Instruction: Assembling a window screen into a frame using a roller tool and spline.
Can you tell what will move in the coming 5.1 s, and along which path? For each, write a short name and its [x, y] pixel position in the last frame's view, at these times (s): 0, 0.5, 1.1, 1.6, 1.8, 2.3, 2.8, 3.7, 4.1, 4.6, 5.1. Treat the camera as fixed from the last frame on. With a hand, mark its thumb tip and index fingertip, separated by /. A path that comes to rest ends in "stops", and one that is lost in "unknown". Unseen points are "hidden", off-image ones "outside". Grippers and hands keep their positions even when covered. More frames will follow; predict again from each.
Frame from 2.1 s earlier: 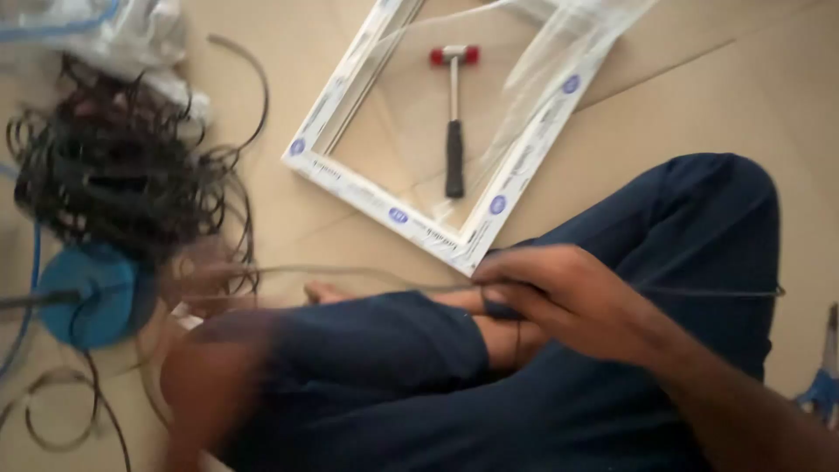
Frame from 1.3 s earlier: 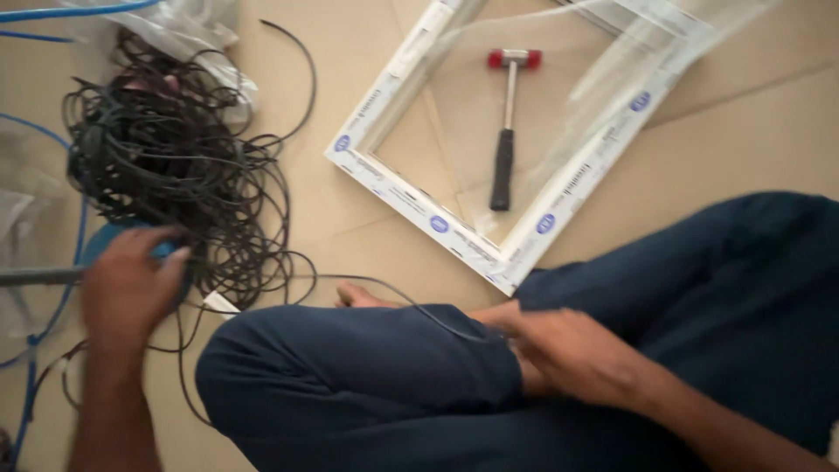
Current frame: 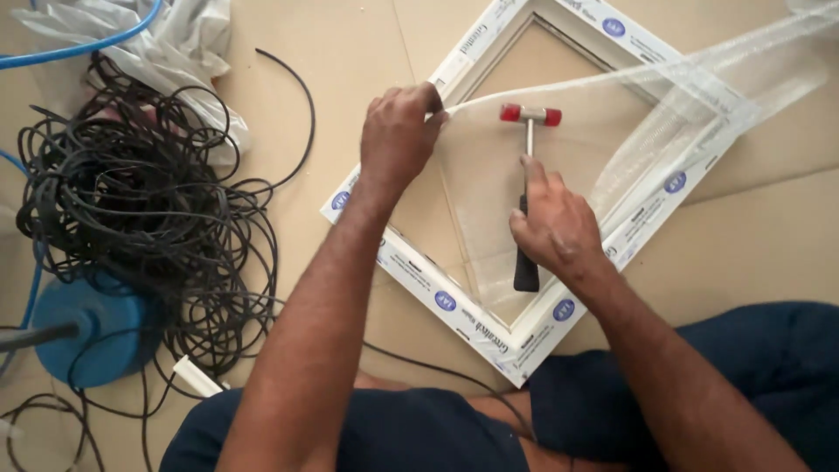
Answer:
red-headed mallet with black grip: [528, 184] [507, 180] [512, 172] [541, 181] [544, 181] [527, 189] stops
translucent screen mesh sheet: [577, 151] [531, 149] [532, 142] [537, 156] [537, 155] [519, 167] [518, 175] [521, 178] [527, 178] [530, 165] [539, 161]
left hand: [447, 117]/[436, 108] [390, 149]/[393, 138] [375, 165]/[397, 160] [367, 167]/[391, 164] [368, 164]/[392, 161] [383, 163]/[388, 160] [393, 166]/[391, 160] [388, 169]/[393, 149] [390, 174]/[393, 130] [376, 173]/[389, 118] [487, 234]/[496, 178]
right hand: [518, 217]/[531, 159] [530, 216]/[519, 169] [527, 212]/[518, 162] [524, 208]/[544, 160] [525, 207]/[548, 158] [541, 299]/[515, 295] [539, 309]/[538, 311] [551, 319]/[520, 319] [556, 319]/[524, 308] [503, 183]/[505, 155] [517, 189]/[522, 149]

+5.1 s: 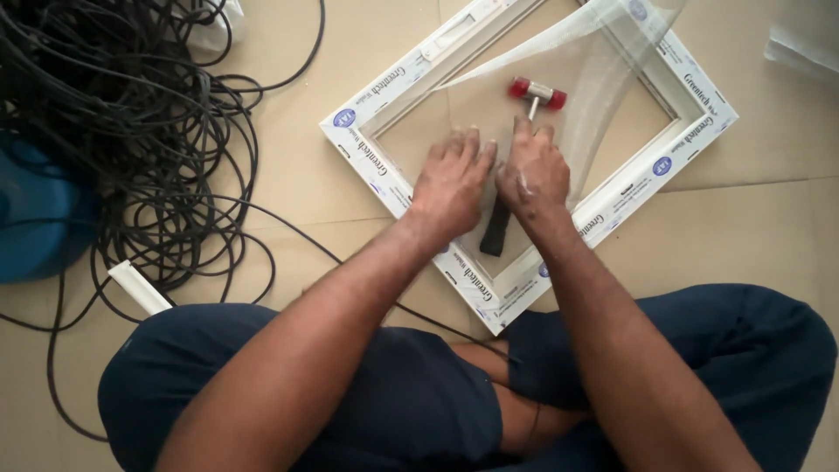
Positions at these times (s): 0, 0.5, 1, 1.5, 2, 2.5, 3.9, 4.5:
red-headed mallet with black grip: [516, 164] [518, 155] [534, 150] [531, 152] [531, 152] [520, 145] [528, 134] [504, 141]
translucent screen mesh sheet: [518, 138] [523, 129] [523, 122] [520, 126] [521, 127] [511, 109] [506, 104] [508, 97]
left hand: [470, 197]/[494, 142] [469, 231]/[492, 147] [470, 232]/[490, 142] [467, 231]/[491, 141] [464, 230]/[486, 142] [457, 207]/[487, 147] [463, 224]/[479, 135] [463, 223]/[479, 137]
right hand: [509, 158]/[523, 119] [503, 157]/[535, 98] [526, 153]/[545, 92] [533, 230]/[500, 226] [530, 220]/[503, 208] [511, 145]/[514, 126] [514, 135]/[532, 103] [493, 148]/[500, 94]

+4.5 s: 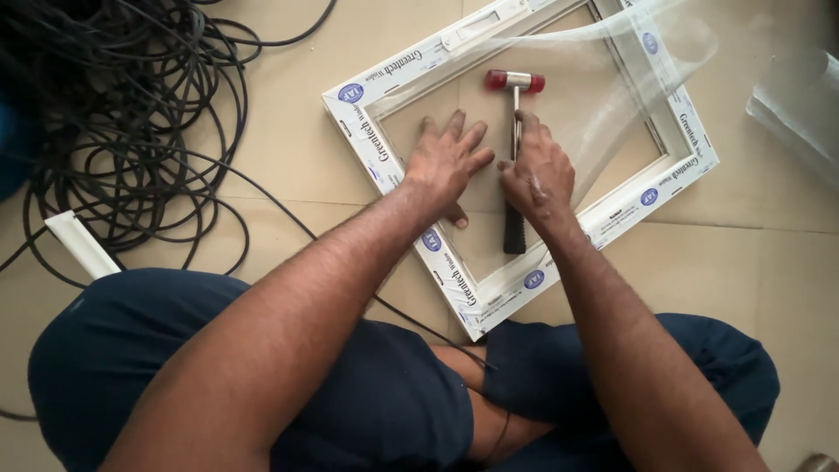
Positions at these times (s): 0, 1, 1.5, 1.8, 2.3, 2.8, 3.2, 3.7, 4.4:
red-headed mallet with black grip: [515, 160] [521, 158] [523, 144] [524, 149] [531, 145] [527, 148] [537, 160] stops
translucent screen mesh sheet: [531, 118] [526, 123] [522, 115] [524, 119] [521, 119] [526, 121] [531, 118] [524, 153] [519, 143]
left hand: [458, 230]/[492, 149] [453, 231]/[496, 149] [454, 231]/[494, 149] [452, 229]/[493, 148] [452, 229]/[494, 150] [454, 230]/[496, 149] [455, 228]/[497, 149] [461, 172]/[500, 134] [394, 93]/[388, 85]
right hand: [503, 164]/[523, 114] [504, 182]/[530, 127] [511, 159]/[533, 140] [507, 183]/[537, 153] [504, 177]/[534, 166] [505, 182]/[533, 165] [510, 209]/[547, 157] [504, 313]/[472, 295] [497, 293]/[477, 285]

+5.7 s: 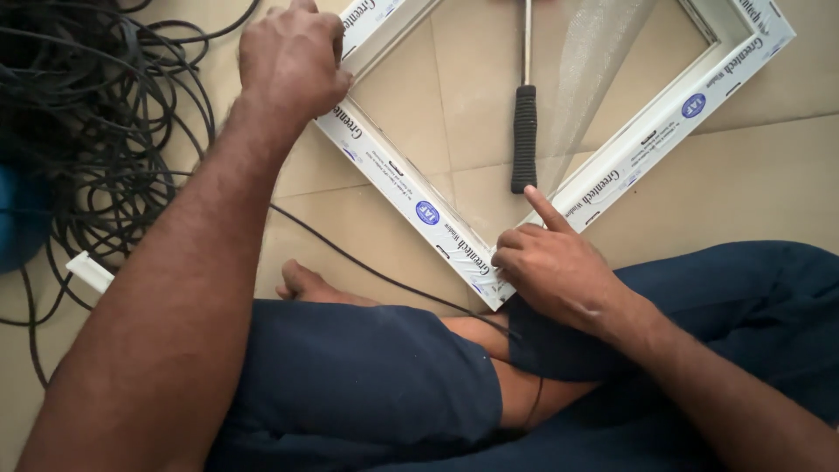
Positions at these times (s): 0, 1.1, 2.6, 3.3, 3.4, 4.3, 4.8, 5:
translucent screen mesh sheet: [498, 79] [481, 62] [462, 62] [463, 68] [462, 63] [511, 83] [512, 86] [513, 71]
left hand: [343, 73]/[334, 56] [310, 87]/[317, 66] [309, 78]/[311, 58] [312, 84]/[313, 65] [315, 81]/[317, 61] [332, 72]/[336, 60] [340, 73]/outside [337, 72]/outside
right hand: [512, 265]/[499, 268] [494, 76]/[514, 48] [475, 123]/[438, 124] [487, 134]/[445, 115] [482, 135]/[445, 117] [473, 222]/[419, 183] [506, 228]/[476, 205] [519, 273]/[507, 249]

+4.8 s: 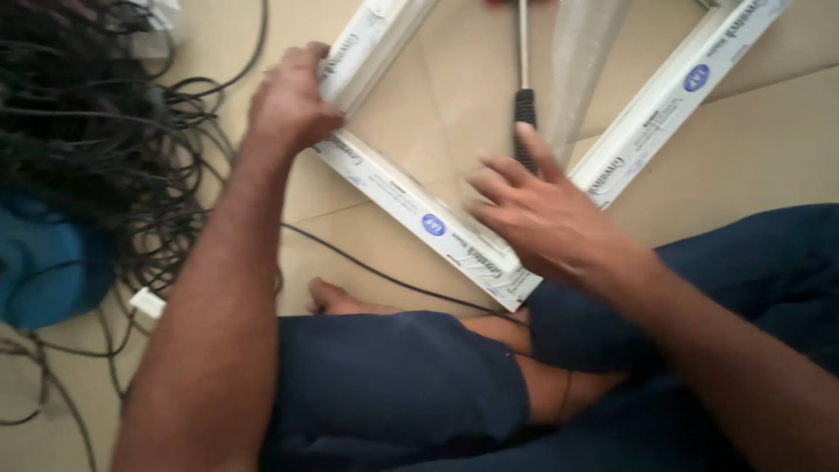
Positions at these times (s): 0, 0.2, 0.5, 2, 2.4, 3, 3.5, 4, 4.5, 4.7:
translucent screen mesh sheet: [496, 89] [487, 79] [505, 87] hidden hidden [426, 58] [463, 67] [460, 78] stops
black spline roller tool: hidden hidden hidden outside outside outside [464, 201] [442, 192] [443, 197] [434, 198]
right hand: [508, 231]/[475, 213] [527, 274]/[513, 252] [530, 281]/[516, 264] outside outside outside [499, 252]/[524, 220] [491, 252]/[514, 232] [492, 257]/[519, 244] [483, 258]/[509, 236]

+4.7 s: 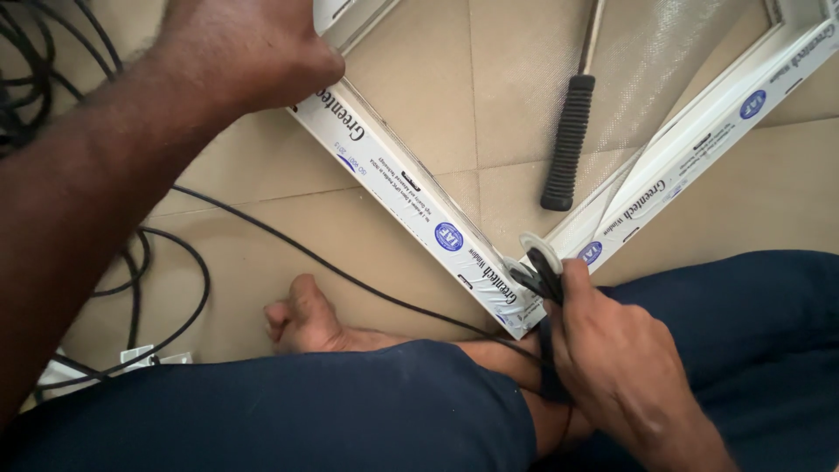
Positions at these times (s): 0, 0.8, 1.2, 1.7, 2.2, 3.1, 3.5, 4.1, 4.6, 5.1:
translucent screen mesh sheet: [551, 87] [530, 91] [535, 77] [537, 83] [546, 80] [540, 89] [542, 89] [527, 62] [532, 69] [538, 66]
black spline roller tool: [541, 275] [458, 220] [420, 177] [359, 103] [360, 83] [504, 244] [529, 256] [495, 244] [358, 80] [513, 242]
left hand: [323, 63]/[289, 39] [317, 69]/[313, 18] [320, 66]/outside [330, 72]/outside [327, 63]/[329, 18] [330, 69]/[319, 14] [326, 47]/outside [322, 65]/outside [315, 77]/[309, 3] [336, 50]/outside
right hand: [547, 308]/[573, 282] [483, 256]/[498, 203] [448, 220]/[464, 163] [407, 168]/[425, 92] [409, 151]/[423, 83] [522, 258]/[526, 211] [546, 292]/[554, 242] [516, 263]/[527, 202] [397, 133]/[408, 53] [546, 282]/[554, 222]

